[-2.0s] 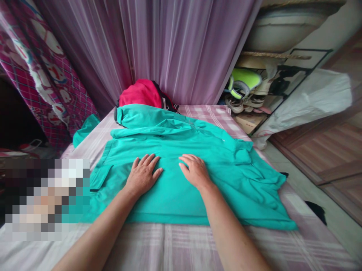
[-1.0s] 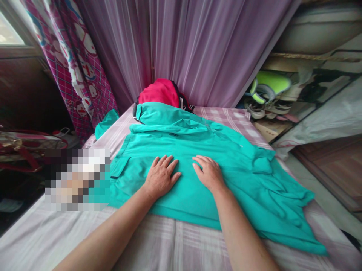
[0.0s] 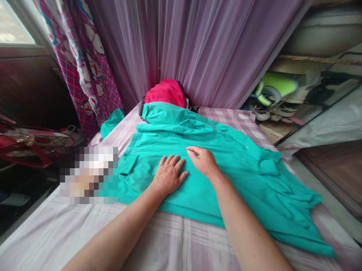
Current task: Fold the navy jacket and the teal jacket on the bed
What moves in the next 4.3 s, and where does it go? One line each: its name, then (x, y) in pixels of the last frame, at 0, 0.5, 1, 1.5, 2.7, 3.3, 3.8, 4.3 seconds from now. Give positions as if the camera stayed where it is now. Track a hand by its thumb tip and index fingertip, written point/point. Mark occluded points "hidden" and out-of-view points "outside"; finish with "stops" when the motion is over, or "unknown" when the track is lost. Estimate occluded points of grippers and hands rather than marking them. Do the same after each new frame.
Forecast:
right hand: (189, 151)/(184, 150) (198, 146)/(196, 145) (250, 151)/(251, 148) (219, 150)/(217, 149) (229, 152)/(232, 149) (208, 154)/(207, 151) (241, 170)/(238, 164) (237, 174)/(232, 167)

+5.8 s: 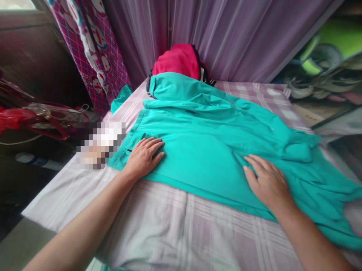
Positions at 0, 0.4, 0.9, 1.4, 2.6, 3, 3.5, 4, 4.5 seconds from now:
left hand: (165, 153)/(165, 143) (165, 153)/(163, 143) (163, 155)/(163, 142) (162, 155)/(164, 142) (182, 176)/(187, 157) (164, 159)/(164, 142) (147, 144)/(143, 134) (134, 139)/(132, 133) (134, 140)/(128, 135)
right hand: (245, 166)/(242, 158) (245, 166)/(242, 157) (245, 166)/(241, 157) (255, 165)/(254, 155) (222, 181)/(216, 166) stops

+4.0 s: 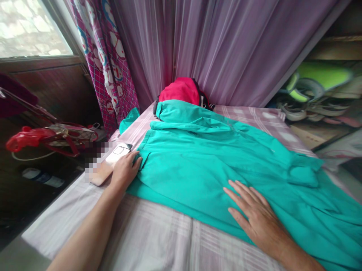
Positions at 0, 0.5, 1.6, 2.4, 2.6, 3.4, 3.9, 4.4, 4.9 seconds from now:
teal jacket: (218, 169) (218, 169) (218, 169) (218, 169) (218, 169) (218, 169) (213, 163) (210, 163) (207, 162)
left hand: (141, 158)/(139, 152) (141, 159)/(135, 153) (141, 156)/(141, 150) (161, 169)/(162, 158) stops
right hand: (231, 208)/(223, 190) (231, 208)/(223, 190) (231, 207)/(222, 189) (234, 204)/(226, 185) (251, 194)/(246, 179) (302, 187)/(317, 182) (312, 192)/(307, 184) (322, 192)/(309, 188) (309, 182)/(313, 185)

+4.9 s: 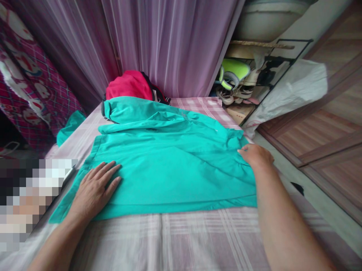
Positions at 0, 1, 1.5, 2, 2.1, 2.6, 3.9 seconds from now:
teal jacket: (166, 157) (165, 156) (164, 156) (165, 156) (164, 156) (165, 156) (158, 158)
right hand: (238, 150)/(240, 151) (237, 147)/(240, 145) (237, 148)/(237, 145) (236, 149)/(239, 144) (236, 149)/(239, 144) (236, 145)/(240, 144) (172, 175)/(166, 162)

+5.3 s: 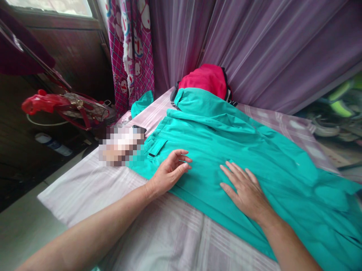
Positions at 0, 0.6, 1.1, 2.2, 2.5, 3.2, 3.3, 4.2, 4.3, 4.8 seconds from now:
left hand: (192, 164)/(189, 154) (192, 169)/(179, 173) (180, 167)/(168, 171) (185, 166)/(183, 143) (185, 166)/(182, 144) (186, 164)/(184, 148) (185, 164)/(184, 148) (180, 164)/(181, 163) (180, 164)/(180, 163) (180, 163)/(181, 158)
right hand: (223, 182)/(219, 167) (240, 174)/(252, 187) (238, 179)/(254, 189) (225, 175)/(231, 156) (226, 174)/(231, 156) (234, 174)/(234, 159) (238, 176)/(235, 162) (244, 189)/(244, 199) (244, 190)/(244, 199) (246, 192)/(247, 202)

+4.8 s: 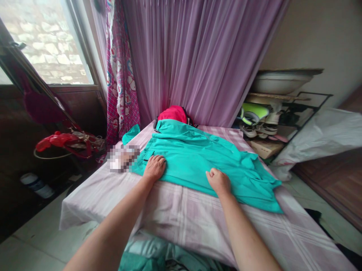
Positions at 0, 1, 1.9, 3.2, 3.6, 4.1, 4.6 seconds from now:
left hand: (165, 163)/(166, 161) (166, 163)/(166, 159) (166, 163)/(167, 159) (171, 169)/(170, 162) (167, 166)/(168, 161) (169, 169)/(169, 163) (171, 170)/(172, 165)
right hand: (208, 173)/(210, 178) (198, 171)/(199, 162) (200, 170)/(201, 161) (196, 175)/(197, 169) (205, 170)/(207, 162) (198, 175)/(199, 167) (196, 177)/(196, 169)

